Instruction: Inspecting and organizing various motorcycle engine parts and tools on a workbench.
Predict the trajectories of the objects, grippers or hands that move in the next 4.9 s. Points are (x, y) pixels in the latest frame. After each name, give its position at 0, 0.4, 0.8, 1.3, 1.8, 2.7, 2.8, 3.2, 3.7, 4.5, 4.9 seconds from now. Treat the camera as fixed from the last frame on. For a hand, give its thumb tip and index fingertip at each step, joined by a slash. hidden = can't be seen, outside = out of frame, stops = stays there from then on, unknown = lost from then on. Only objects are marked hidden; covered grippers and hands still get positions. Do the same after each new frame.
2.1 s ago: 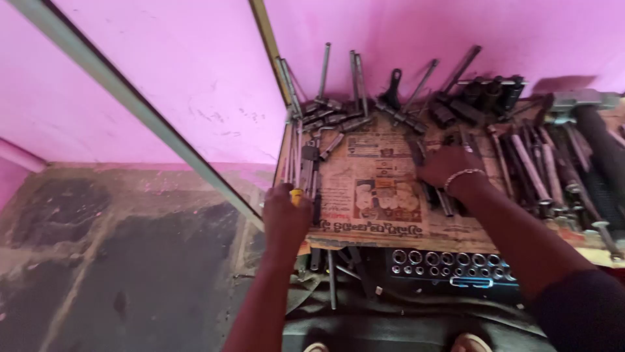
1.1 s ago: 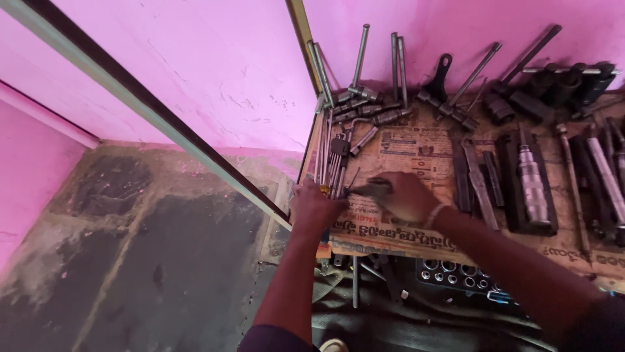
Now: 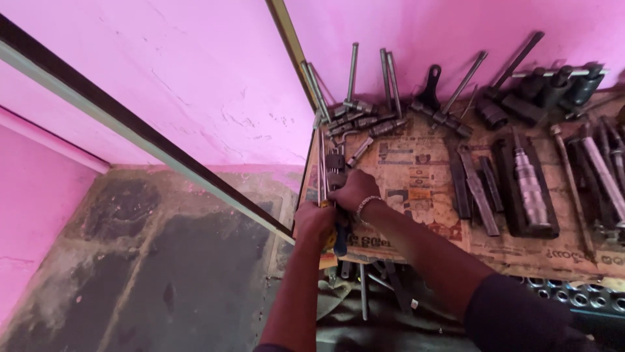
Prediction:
dirty brown rag: (337, 180) (332, 175) (361, 188) (442, 172) (453, 159) (432, 161) (412, 172) (408, 182) (355, 186) (306, 176) (317, 182)
bunch of long screwdrivers with yellow, green and blue handles: (324, 198) (324, 203) (333, 205) (383, 208) (396, 200) (411, 189) (410, 187) (400, 203) stops
hex key set in black holder: (335, 164) (329, 165) (346, 168) (426, 158) (425, 162) (430, 154) stops
T-shaped puller with sliding bar: (443, 115) (443, 115) (443, 115) (443, 115) (443, 115) (443, 115) (443, 115) (443, 115) (443, 115) (442, 96) (349, 167)
left hand: (337, 216)/(328, 216) (343, 222)/(342, 214) (352, 230)/(343, 221) (399, 230)/(387, 223) (412, 216)/(388, 206) (423, 206)/(403, 175) (421, 196)/(407, 163) (409, 205)/(408, 186) (355, 192)/(359, 176) (316, 179)/(307, 155) (319, 181)/(317, 171)
right hand: (329, 197)/(348, 187) (327, 197)/(344, 201) (344, 198)/(347, 202) (421, 185)/(436, 193) (428, 173)/(458, 153) (442, 175)/(443, 156) (429, 183)/(424, 172) (407, 194)/(417, 174) (472, 125)/(478, 114) (463, 98)/(465, 86) (371, 159)/(365, 153)

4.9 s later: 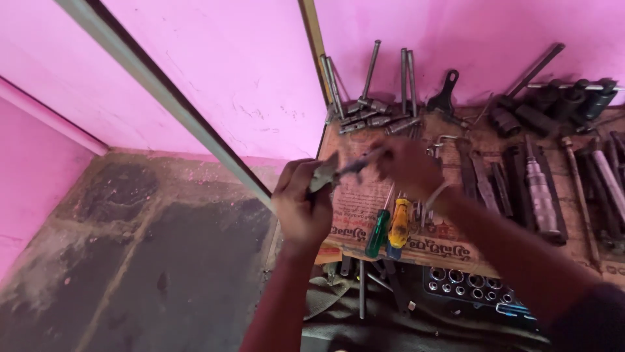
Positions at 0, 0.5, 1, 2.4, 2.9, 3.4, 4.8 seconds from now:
dirty brown rag: (322, 176) (330, 173) (331, 171) (306, 159) (336, 197) (367, 213) (496, 283)
T-shaped puller with sliding bar: (353, 166) (340, 194) stops
small black socket: hidden hidden hidden (444, 94) (356, 177) (383, 173) (396, 222)
left hand: (325, 175)/(324, 165) (335, 184)/(329, 173) (346, 171)/(335, 173) (321, 158)/(320, 165) (334, 175)/(340, 174) (355, 174)/(374, 171) (392, 193)/(410, 204)
right hand: (376, 161)/(370, 154) (353, 181)/(353, 169) (421, 111)/(419, 104) (437, 110)/(442, 101) (344, 193)/(346, 183) (381, 187)/(400, 178) (481, 248)/(450, 251)

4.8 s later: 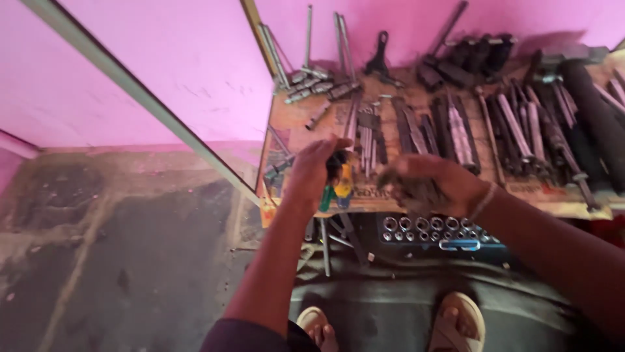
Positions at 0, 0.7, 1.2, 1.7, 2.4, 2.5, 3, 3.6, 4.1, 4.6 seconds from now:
dirty brown rag: (418, 193) (380, 164) (368, 173) (400, 194) (398, 222) (399, 219) (399, 164) (375, 140) (366, 156) (353, 146)
small black socket: (337, 160) hidden hidden hidden (271, 145) (275, 150) stops
left hand: (331, 137)/(348, 146) (350, 133)/(355, 155) (354, 143)/(346, 156) (337, 145)/(337, 133) (278, 145)/(270, 137) (277, 147)/(272, 137) (273, 123)/(265, 104) (370, 153)/(378, 136) (369, 169)/(365, 152) (358, 155)/(350, 139)
right hand: (404, 167)/(383, 177) (377, 168)/(379, 157) (378, 192)/(356, 161) (386, 174)/(361, 166) (372, 199)/(356, 204) (373, 198)/(359, 203) (396, 144)/(387, 141) (385, 112)/(404, 103) (440, 61)/(445, 57) (392, 78)/(393, 67)

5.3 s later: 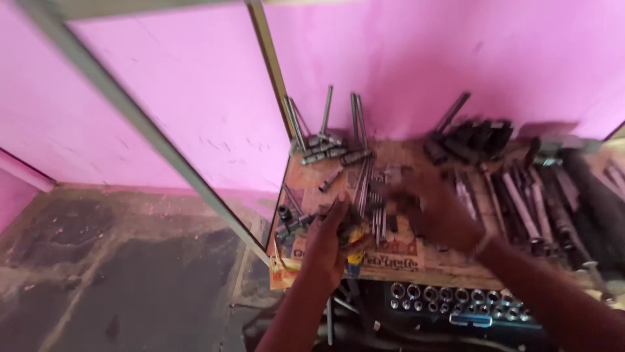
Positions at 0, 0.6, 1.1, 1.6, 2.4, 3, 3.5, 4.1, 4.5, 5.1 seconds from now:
dirty brown rag: (347, 223) (378, 278) (353, 266) (354, 264) (357, 263) (367, 268) (363, 256) (365, 255) (369, 258) (368, 263)
black chain breaker tool: (395, 183) (414, 261) (390, 242) (391, 238) (387, 243) (394, 244) (388, 235) (386, 239) (392, 237) (393, 244)
left hand: (345, 206)/(350, 211) (402, 282)/(408, 271) (381, 268)/(382, 255) (384, 267)/(379, 250) (387, 264)/(381, 253) (395, 271)/(392, 260) (390, 257)/(384, 246) (396, 257)/(391, 256) (401, 258)/(397, 252) (398, 260)/(395, 260)
right hand: (397, 202)/(386, 192) (453, 309)/(439, 276) (449, 332)/(430, 277) outside outside (481, 332)/(443, 262) (465, 350)/(423, 287) (461, 351)/(462, 285) (452, 291)/(455, 308) (440, 327)/(441, 297)

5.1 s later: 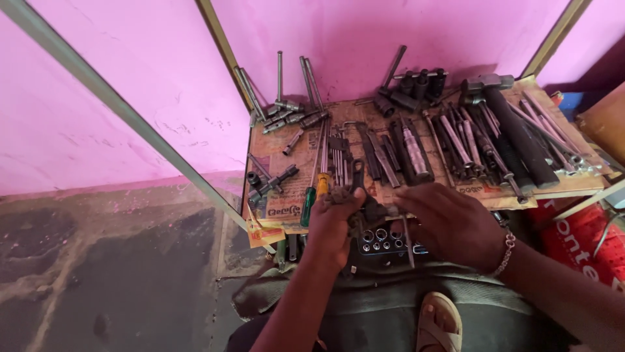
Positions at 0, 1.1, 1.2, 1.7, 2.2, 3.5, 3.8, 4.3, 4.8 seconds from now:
dirty brown rag: (337, 199) (328, 195) (338, 194) (333, 199) (336, 196) (344, 202) (343, 203) (354, 205) (356, 204)
black chain breaker tool: (360, 190) (353, 186) (363, 184) (358, 187) (361, 184) (368, 192) (367, 196) (377, 200) (381, 198)
left hand: (362, 192)/(359, 193) (355, 189)/(352, 186) (362, 194)/(358, 187) (359, 196)/(355, 187) (361, 195)/(356, 187) (371, 201)/(365, 194) (369, 200)/(365, 197) (378, 206)/(374, 199) (376, 196)/(375, 196)
right hand: (398, 231)/(395, 207) (429, 274)/(420, 271) (427, 248)/(421, 245) (440, 252)/(427, 242) (438, 253)/(433, 246) (428, 236)/(390, 187) (415, 232)/(394, 176) (412, 196)/(404, 186) (397, 214)/(389, 214)

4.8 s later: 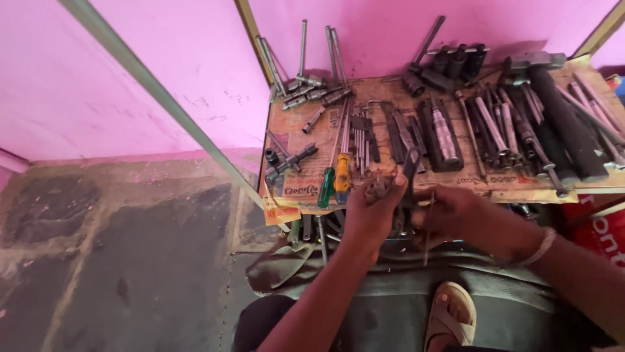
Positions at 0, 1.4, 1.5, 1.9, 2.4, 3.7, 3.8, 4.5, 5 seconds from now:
dirty brown rag: (378, 188) hidden hidden hidden hidden (400, 115) (397, 113) (396, 118) (393, 124)
T-shaped puller with sliding bar: (291, 160) (291, 153) (293, 154) (293, 163) (293, 163) (303, 150) stops
black chain breaker tool: (406, 183) (320, 136) (319, 124) (301, 140) (298, 141) (303, 136) stops
slim silver socket tube: (313, 119) (313, 119) (313, 119) (313, 119) (313, 119) hidden hidden (258, 97) (259, 93)
left hand: (401, 181)/(400, 181) (303, 162)/(292, 142) (298, 163)/(294, 155) (289, 161)/(290, 159) (288, 164)/(288, 162) (301, 110)/(298, 107) (287, 98)/(281, 84) (274, 100)/(263, 105) (272, 94)/(260, 102)
right hand: (423, 201)/(412, 200) (332, 132)/(342, 141) (329, 127)/(337, 128) (311, 141)/(319, 142) (310, 140)/(322, 137) (405, 103)/(402, 98) (407, 103)/(402, 99) (403, 106)/(398, 102) (396, 111)/(392, 109)

